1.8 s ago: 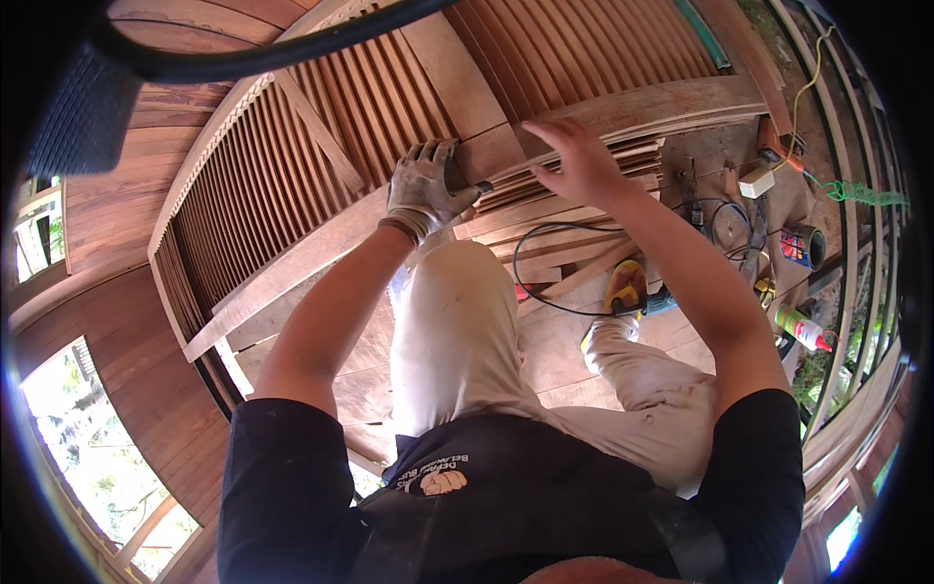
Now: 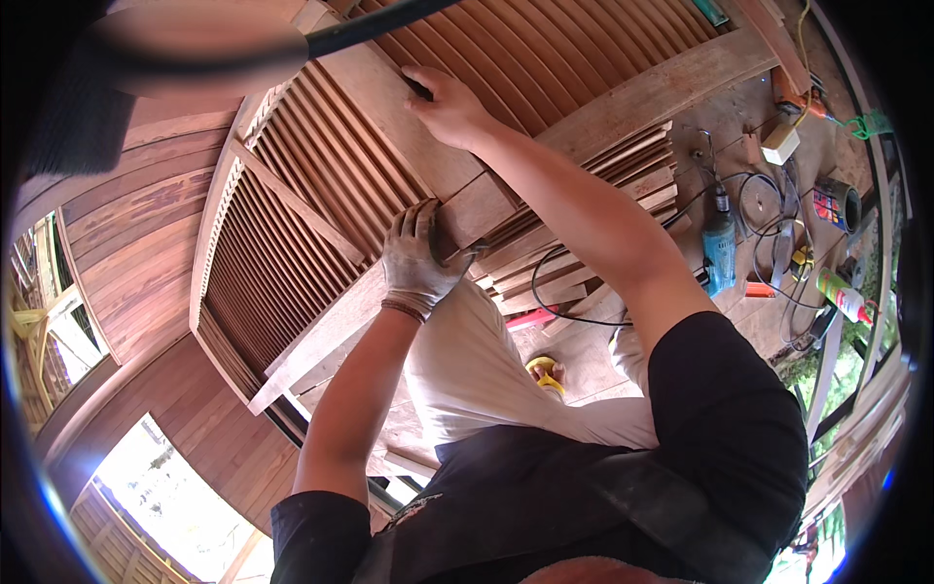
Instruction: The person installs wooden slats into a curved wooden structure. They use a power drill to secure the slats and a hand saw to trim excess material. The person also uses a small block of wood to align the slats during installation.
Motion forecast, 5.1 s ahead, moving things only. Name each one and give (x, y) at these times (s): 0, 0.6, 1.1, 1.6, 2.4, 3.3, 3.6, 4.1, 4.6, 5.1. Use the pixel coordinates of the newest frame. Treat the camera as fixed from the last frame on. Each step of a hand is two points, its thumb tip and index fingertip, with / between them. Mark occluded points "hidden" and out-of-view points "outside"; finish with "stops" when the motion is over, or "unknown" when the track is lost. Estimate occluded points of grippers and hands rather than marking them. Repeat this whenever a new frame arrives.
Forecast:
wooden plank with tenoned ends: (394, 109) (389, 97) (398, 93) (393, 82) (411, 88) (356, 120) (389, 97) (407, 82) (415, 88) (389, 87)
small wooden block: (474, 212) (471, 206) (471, 206) (471, 206) (471, 206) (512, 275) (550, 296) (588, 317) (561, 294) (498, 241)
left hand: (471, 246)/(433, 199) (477, 248)/(442, 194) (489, 246)/(453, 198) (450, 167)/(435, 173) (439, 233)/(386, 236) (435, 260)/(484, 234) (458, 234)/(494, 208) (565, 288)/(544, 299) (601, 294)/(565, 290) (460, 239)/(496, 190)
right hand: (402, 98)/(405, 67) (405, 76)/(410, 30) (379, 112)/(378, 32) (374, 104)/(375, 28) (378, 98)/(377, 21) (311, 106)/(301, 35) (344, 51)/(332, 47) (344, 53)/(355, 35) (366, 41)/(384, 34) (364, 40)/(356, 54)

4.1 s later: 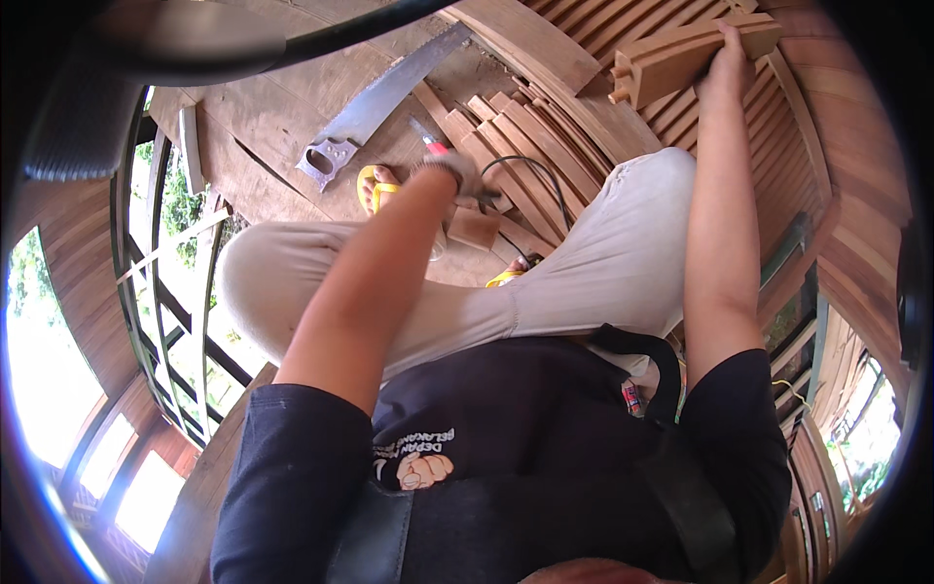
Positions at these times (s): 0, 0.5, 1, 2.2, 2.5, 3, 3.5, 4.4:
wooden plank with tenoned ends: (693, 58) (682, 60) (695, 47) (735, 72) (748, 57) (748, 45) (784, 47) (813, 41)
small wooden block: (471, 229) (528, 200) (637, 151) (617, 26) (619, 37) (619, 58) (661, 32) (638, 51)
left hand: (497, 197)/(465, 179) (487, 232)/(469, 196) (615, 111)/(624, 128) (584, 7)/(594, 8) (580, 7)/(593, 6) (594, 29)/(597, 25) (642, 24)/(623, 1) outside/(628, 6)
right hand: (722, 20)/(724, 24) (724, 35)/(717, 41) (730, 38)/(713, 23) (762, 75)/(759, 79) (772, 50)/(786, 74) (774, 37)/(795, 58) (799, 43)/(797, 39) (785, 20)/(814, 44)

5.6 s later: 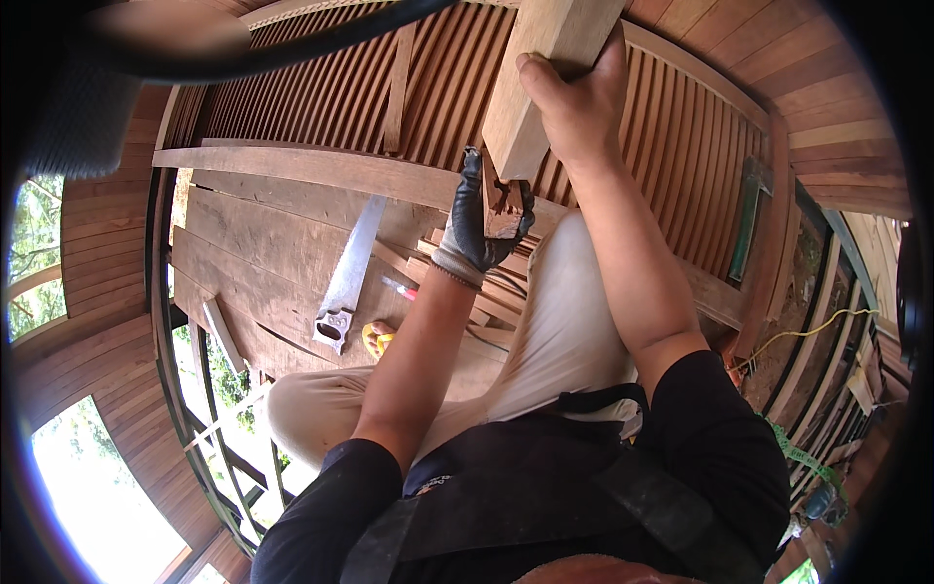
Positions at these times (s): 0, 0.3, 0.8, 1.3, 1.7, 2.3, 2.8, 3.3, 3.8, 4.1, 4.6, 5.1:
wooden plank with tenoned ends: (543, 66) (539, 78) (607, 87) (612, 96) (607, 91) (625, 142) (647, 207) (578, 288) (620, 251) (630, 185) (612, 190) (618, 179)
small wooden block: (504, 204) (501, 206) (488, 213) (486, 175) (488, 145) (532, 144) (522, 158) (522, 158) (522, 158) (522, 158) hidden hidden
left hand: (468, 153)/(508, 167) (465, 153)/(513, 164) (462, 152)/(526, 169) (473, 123)/(494, 141) (475, 116)/(475, 118) (549, 162)/(552, 89) (578, 114)/(596, 56) (528, 92)/(550, 47) (561, 164)/(573, 108) outside (543, 82)/(549, 71) (569, 100)/(575, 101)
right hand: (525, 55)/outside (536, 53)/(590, 2) (602, 70)/(613, 71) (607, 96)/(616, 97) (617, 87)/(614, 82) (650, 139)/(636, 126) (620, 279)/(604, 279) (556, 371)/(558, 370) (571, 373)/(568, 392) (578, 370)/(573, 374) (571, 364)/(560, 372) (574, 358)/(559, 375)

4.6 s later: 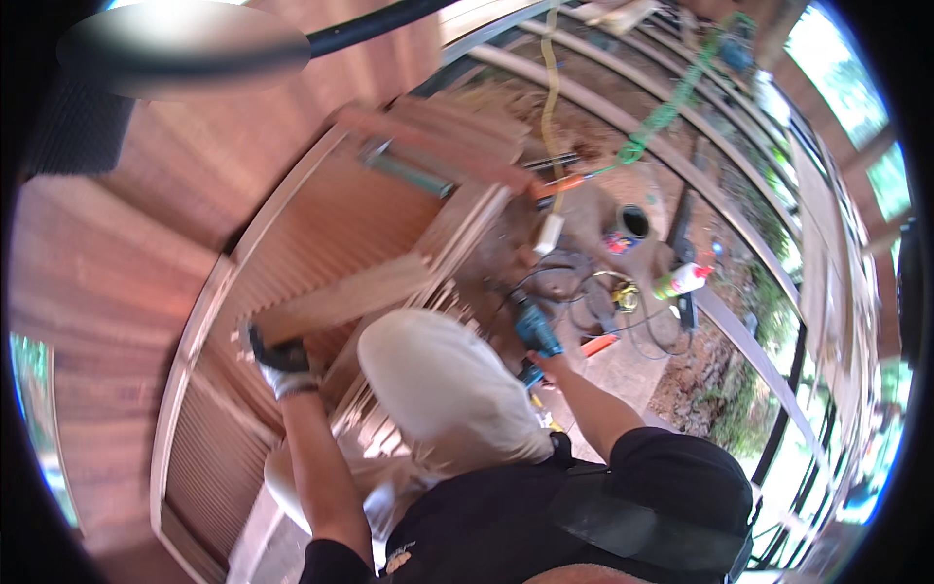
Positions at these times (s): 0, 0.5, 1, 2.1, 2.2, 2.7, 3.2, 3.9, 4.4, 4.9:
wooden plank with tenoned ends: (339, 302) (349, 285) (361, 290) stops
small wooden block: hidden hidden hidden (286, 363) (285, 361) (282, 366) (278, 381) stops
left hand: (256, 325)/(255, 314) (284, 304)/(290, 297) (301, 310)/(312, 304) (320, 343)/(296, 353) (318, 345)/(297, 355) (296, 364)/(262, 366) (260, 367)/(238, 366) (261, 444)/(243, 438) (272, 462)/(256, 449) (345, 503)/(329, 507)
right hand: (525, 355)/(534, 366) (520, 351)/(535, 367) (518, 353)/(540, 368) (508, 287)/(518, 268) (473, 277)/(476, 247) (487, 353)/(488, 343) (550, 360)/(552, 361) (420, 277)/(409, 244) (393, 286)/(365, 254) (424, 328)/(403, 302)

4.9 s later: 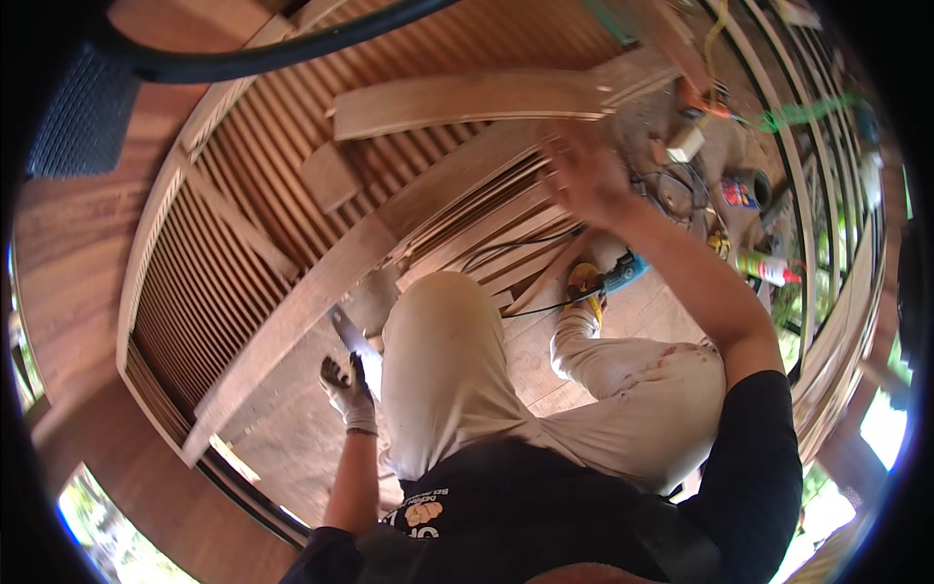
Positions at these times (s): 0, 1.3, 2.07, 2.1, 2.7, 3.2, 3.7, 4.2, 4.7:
wooden plank with tenoned ends: (467, 98) (467, 98) (413, 111) (409, 111) (417, 112) (417, 116) (410, 114) stops
hand saw: (360, 350) (567, 111) (645, 139) (642, 137) (755, 187) (593, 198) (577, 197) (562, 183) (554, 180)
left hand: (354, 357)/(331, 358) outside (523, 131)/(504, 66) (521, 131)/(499, 67) (552, 66)/(528, 62) (555, 69)/(529, 75) (547, 76)/(523, 77) stops
right hand: (547, 176)/(536, 134) (584, 261)/(602, 216) (648, 265)/(653, 224) (647, 266)/(652, 223) (752, 302)/(761, 293) (604, 287)/(611, 289) (605, 298)/(614, 292) (594, 292)/(605, 286) (584, 281)/(594, 260)

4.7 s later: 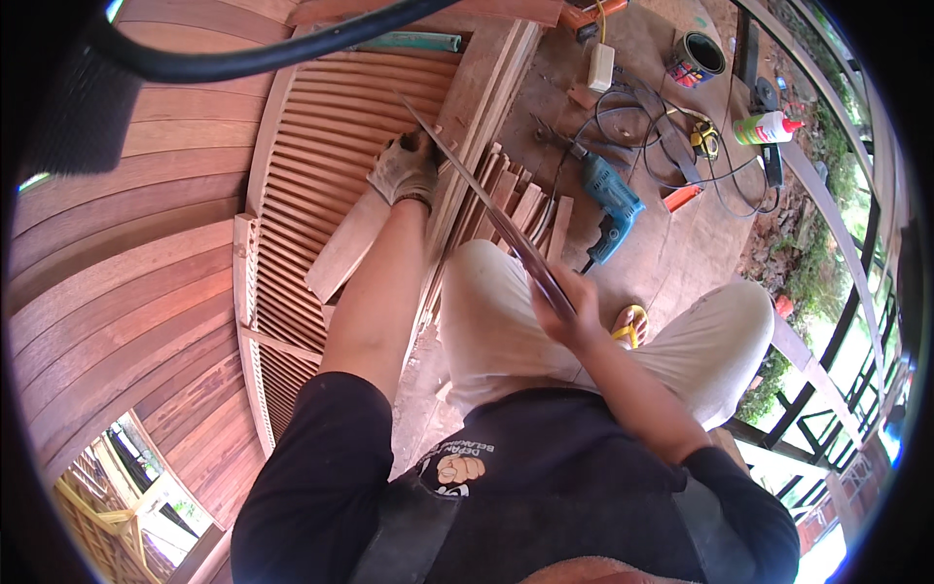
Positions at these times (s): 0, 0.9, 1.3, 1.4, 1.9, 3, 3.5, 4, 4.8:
wooden plank with tenoned ends: (362, 228) (357, 232) (355, 230) (358, 232) (361, 220) (364, 211) (370, 203) (370, 238) (375, 236)
hand saw: (489, 206) (511, 228) (512, 225) (481, 187) (518, 194) (591, 214) (565, 216) (530, 230) (522, 244)
left hand: (428, 130)/(418, 137) (423, 131)/(414, 141) (425, 132)/(415, 142) (422, 130)/(414, 139) (426, 126)/(414, 135) (374, 155)/(317, 190) (392, 191)/(358, 142) (453, 138)/(426, 128) (442, 142)/(424, 141)
right hand: (537, 290)/(533, 270) (554, 304)/(555, 294) (544, 285)/(549, 282) (527, 258)/(530, 255) (576, 289)/(581, 285) (633, 310)/(636, 302) (606, 305)/(607, 302) (567, 301)/(572, 300) (561, 321)/(564, 318)

